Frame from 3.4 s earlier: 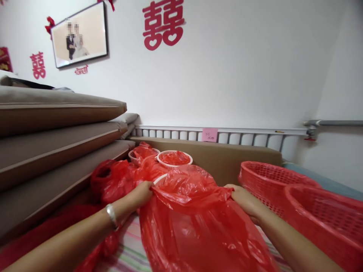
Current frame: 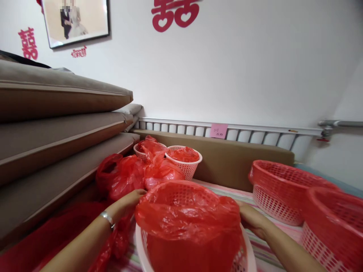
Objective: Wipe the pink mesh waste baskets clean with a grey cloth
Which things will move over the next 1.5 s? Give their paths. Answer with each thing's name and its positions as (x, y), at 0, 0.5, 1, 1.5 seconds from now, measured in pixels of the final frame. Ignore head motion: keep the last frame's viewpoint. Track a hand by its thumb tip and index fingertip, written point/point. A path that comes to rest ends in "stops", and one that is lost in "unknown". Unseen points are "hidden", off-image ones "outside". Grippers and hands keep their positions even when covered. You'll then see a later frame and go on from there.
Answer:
red plastic bin liner: (189, 218) (196, 236) (191, 243) (192, 253)
pink mesh waste basket: (192, 238) (192, 238) (192, 238) outside
left hand: (150, 198)/(151, 197) (159, 238)/(172, 227) (143, 268)/(158, 268) outside
right hand: (222, 203)/(219, 204) (245, 246)/(238, 227) outside outside

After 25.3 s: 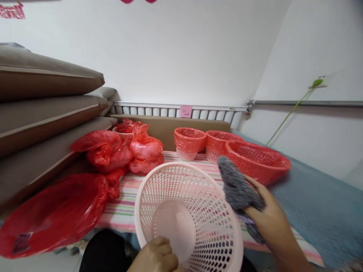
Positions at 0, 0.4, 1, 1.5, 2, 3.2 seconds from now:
pink mesh waste basket: (186, 219) (183, 221) (183, 222) (183, 224) (177, 218) (176, 221)
grey cloth: (239, 190) (217, 190) (152, 190) (206, 192) (162, 176) (168, 171)
left hand: outside (146, 197)/(156, 179) (143, 211)/(151, 185) (145, 211)/(146, 195) (156, 185)/(164, 177) (167, 176)/(172, 170)
right hand: (237, 197)/(238, 177) (223, 200)/(216, 186) (158, 184)/(152, 180) (215, 198)/(209, 190) (176, 171)/(171, 169) (179, 167)/(172, 157)

